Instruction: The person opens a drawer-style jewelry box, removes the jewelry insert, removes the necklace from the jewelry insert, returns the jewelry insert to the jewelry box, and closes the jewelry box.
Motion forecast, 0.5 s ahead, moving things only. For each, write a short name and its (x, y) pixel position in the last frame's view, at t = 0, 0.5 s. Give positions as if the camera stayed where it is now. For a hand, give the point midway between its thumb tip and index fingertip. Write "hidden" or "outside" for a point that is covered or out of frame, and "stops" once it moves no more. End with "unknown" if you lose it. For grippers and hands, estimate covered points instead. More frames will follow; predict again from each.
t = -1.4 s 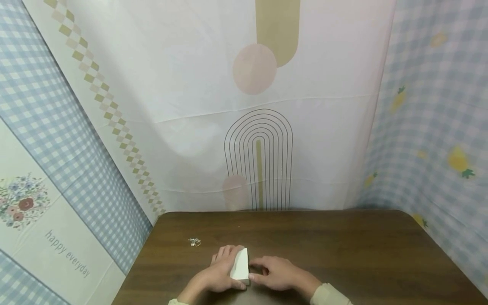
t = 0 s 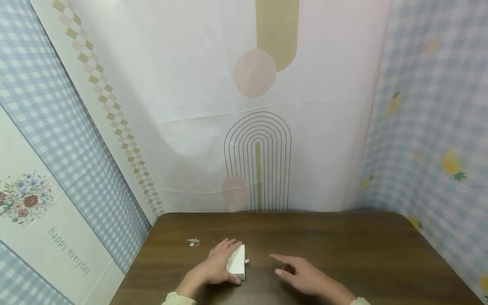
left hand: (243, 262) (232, 255)
right hand: (273, 262) (308, 253)

